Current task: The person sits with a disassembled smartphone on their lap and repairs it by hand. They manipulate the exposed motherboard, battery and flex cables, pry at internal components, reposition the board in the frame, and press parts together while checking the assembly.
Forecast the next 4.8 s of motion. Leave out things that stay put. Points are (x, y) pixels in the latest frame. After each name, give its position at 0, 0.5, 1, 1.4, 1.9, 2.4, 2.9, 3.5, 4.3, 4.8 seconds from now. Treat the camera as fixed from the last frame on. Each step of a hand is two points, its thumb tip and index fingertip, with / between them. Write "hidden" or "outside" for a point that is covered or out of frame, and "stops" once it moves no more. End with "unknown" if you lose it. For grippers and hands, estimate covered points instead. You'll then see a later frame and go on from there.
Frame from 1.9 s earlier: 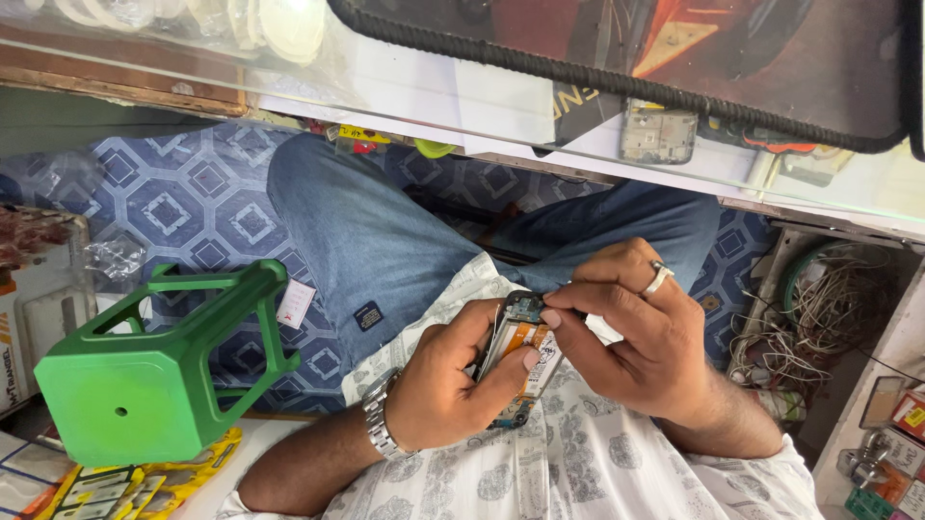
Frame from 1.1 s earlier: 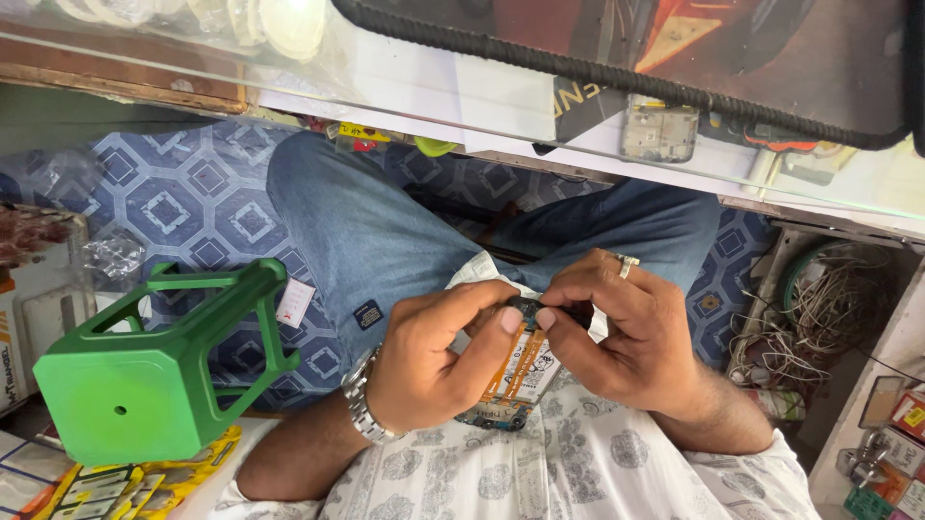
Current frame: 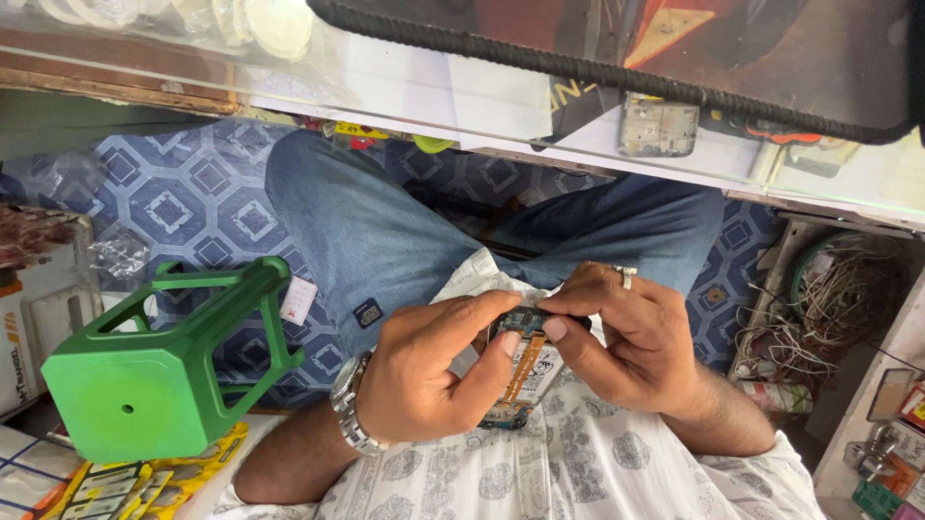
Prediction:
disassembled smartphone with exposed battery and orange flex cables: (520, 367) (519, 368) (519, 367) (516, 366) (522, 367) (522, 369) (522, 373) (519, 371) (523, 375) (504, 349)
left hand: (508, 338)/(511, 297) (504, 334)/(510, 295) (507, 335)/(511, 297) (500, 329)/(507, 298) (501, 342)/(504, 299) (501, 340)/(501, 304) (504, 346)/(505, 308) (500, 344)/(500, 304) (510, 355)/(512, 314) (472, 335)/(464, 288)
right hand: (551, 321)/(548, 307) (549, 326)/(546, 310) (548, 326)/(548, 313) (543, 330)/(537, 305) (548, 345)/(541, 310) (544, 346)/(530, 305) (548, 346)/(525, 313) (553, 346)/(527, 312) (544, 360)/(537, 342) (511, 390)/(492, 344)

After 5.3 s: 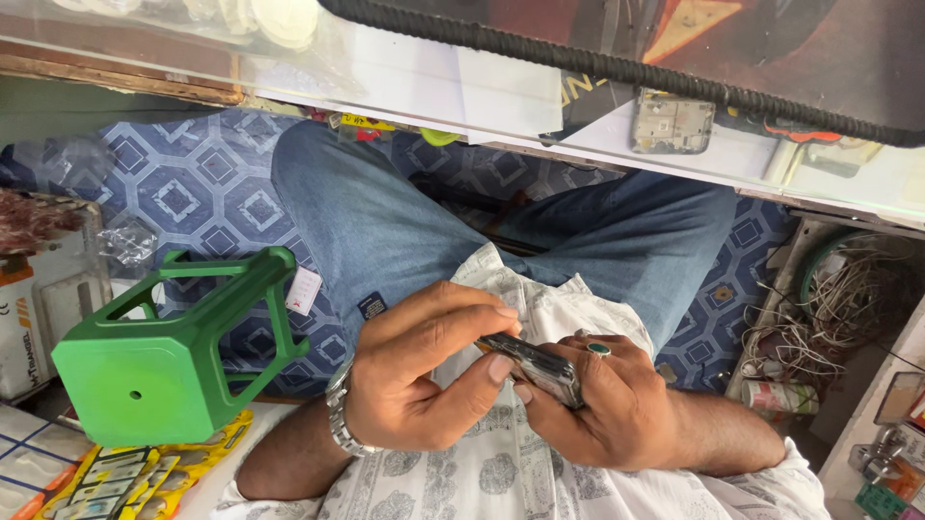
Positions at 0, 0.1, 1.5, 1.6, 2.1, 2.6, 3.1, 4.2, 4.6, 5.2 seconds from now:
disassembled smartphone with exposed battery and orange flex cables: (532, 371) (537, 376) (566, 318) (563, 319) (569, 300) (572, 296) (558, 317) (555, 329) stops
left hand: (501, 357)/(504, 311) (497, 354)/(505, 318) (495, 329)/(501, 296) (499, 322)/(506, 285) (503, 331)/(503, 271) (508, 326)/(509, 274) (501, 306)/(496, 254) (499, 301)/(504, 266) (498, 302)/(506, 271) (498, 308)/(510, 276)
right hand: (524, 390)/(549, 366) (525, 393)/(543, 371) (570, 341)/(554, 302) (569, 337)/(556, 297) (569, 319)/(563, 277) (567, 317)/(564, 276) (555, 338)/(546, 306) (550, 349)/(547, 316) (546, 350)/(546, 318) (542, 347)/(543, 315)

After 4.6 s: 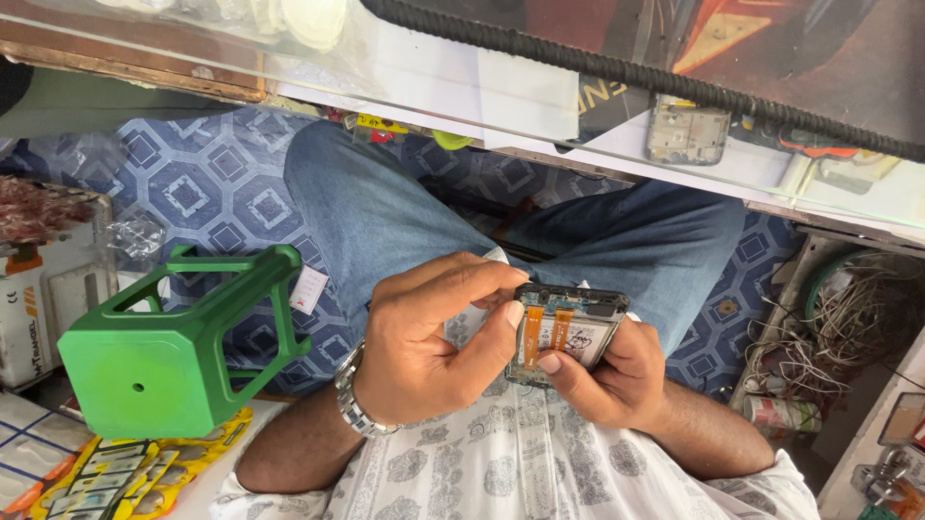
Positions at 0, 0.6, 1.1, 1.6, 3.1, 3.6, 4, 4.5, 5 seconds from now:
disassembled smartphone with exposed battery and orange flex cables: (561, 335) (558, 331) (556, 331) (559, 331) (556, 327) (543, 318) (537, 271) (538, 309) (549, 305)
left hand: (510, 306)/(518, 275) (508, 311)/(522, 281) (508, 309)/(522, 280) (511, 311)/(522, 283) (506, 306)/(522, 269) (511, 290)/(519, 248) (470, 290)/(461, 225) (528, 338)/(534, 301) (531, 313)/(521, 276)
right hand: (552, 356)/(553, 324) (549, 353)/(551, 321) (548, 351)/(550, 323) (548, 353)/(553, 324) (547, 349)/(544, 313) (545, 339)/(533, 302) (587, 291)/(605, 218) (573, 313)/(575, 247) (560, 321)/(545, 282)

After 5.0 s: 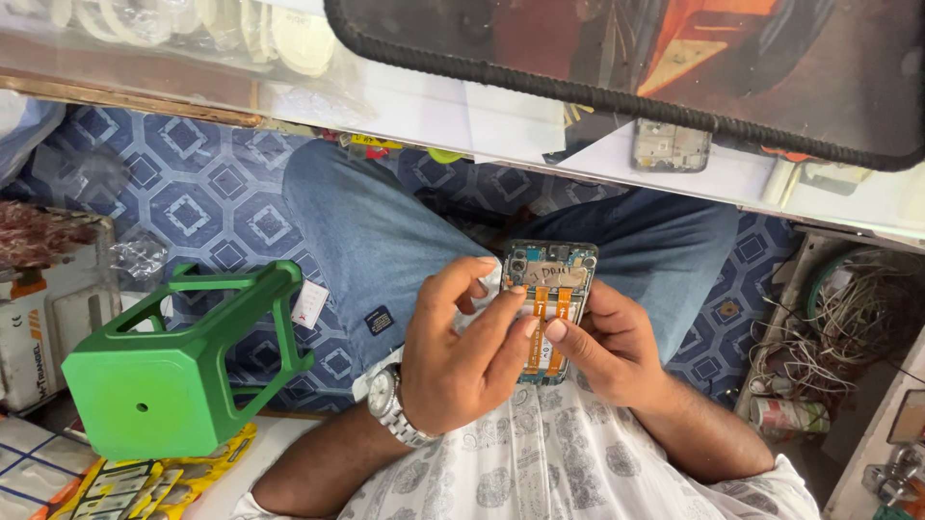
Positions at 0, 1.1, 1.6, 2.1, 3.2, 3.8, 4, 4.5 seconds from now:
disassembled smartphone with exposed battery and orange flex cables: (545, 313) (540, 315) (540, 316) (545, 316) (567, 344) (565, 323) stops
left hand: (527, 321)/(515, 285) (531, 320)/(524, 293) (534, 318)/(523, 299) (533, 322)/(531, 294) (521, 345)/(516, 324) (518, 321)/(522, 303) stops
right hand: (557, 329)/(541, 291) (555, 333)/(539, 296) (553, 334)/(537, 296) (558, 334)/(543, 297) (584, 368)/(563, 331) (582, 341)/(565, 297) stops

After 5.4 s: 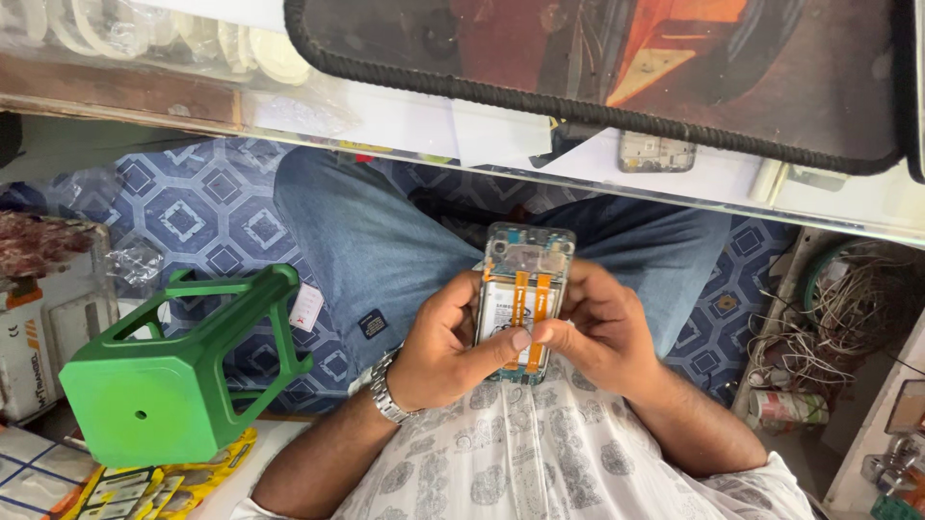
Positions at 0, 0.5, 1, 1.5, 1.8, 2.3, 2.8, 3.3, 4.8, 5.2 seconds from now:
disassembled smartphone with exposed battery and orange flex cables: (520, 303) (510, 325) (512, 325) (512, 325) (511, 321) (515, 316) (518, 312) (519, 307) (529, 307) (536, 315)
left hand: (520, 338)/(521, 293) (521, 336)/(531, 308) (522, 337)/(534, 302) (524, 337)/(536, 301) (529, 341)/(535, 299) (533, 339)/(535, 293) (524, 335)/(531, 287) (528, 331)/(532, 283) (541, 334)/(537, 289) (543, 344)/(552, 286)
right hand: (545, 333)/(543, 274) (545, 339)/(548, 263) (547, 338)/(551, 263) (552, 332)/(550, 269) (542, 321)/(558, 295) (532, 321)/(565, 303) (524, 316)/(536, 301) (523, 317)/(543, 298) (533, 355)/(526, 329) (522, 340)/(540, 312)

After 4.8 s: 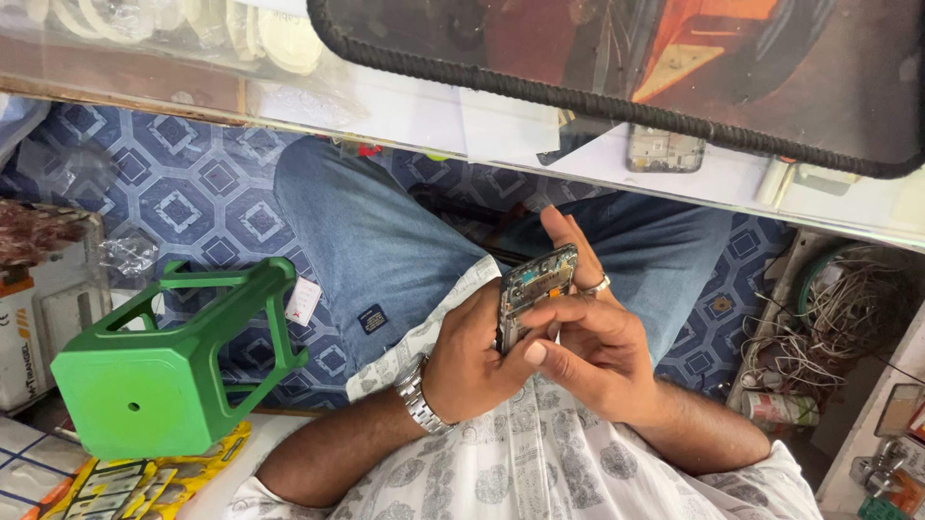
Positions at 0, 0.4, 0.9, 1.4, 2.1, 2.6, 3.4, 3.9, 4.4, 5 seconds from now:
disassembled smartphone with exposed battery and orange flex cables: (532, 305) (540, 312) (537, 309) (535, 306) (537, 307) (540, 308) (535, 336) stops
left hand: (543, 332)/(540, 287) (545, 342)/(556, 284) (552, 348)/(544, 295) (546, 331)/(534, 295) (548, 338)/(542, 291) (546, 343)/(543, 290) (558, 362)/(565, 316) (556, 363)/(559, 323) (561, 364)/(556, 339) (560, 365)/(571, 311)
right hand: (535, 353)/(529, 327) (525, 338)/(544, 309) (502, 373)/(514, 326) (541, 357)/(524, 320) (544, 351)/(534, 321) (524, 352)/(532, 313) (579, 307)/(589, 282) (560, 311)/(572, 289) (567, 295)/(573, 281) (575, 303)/(578, 291)

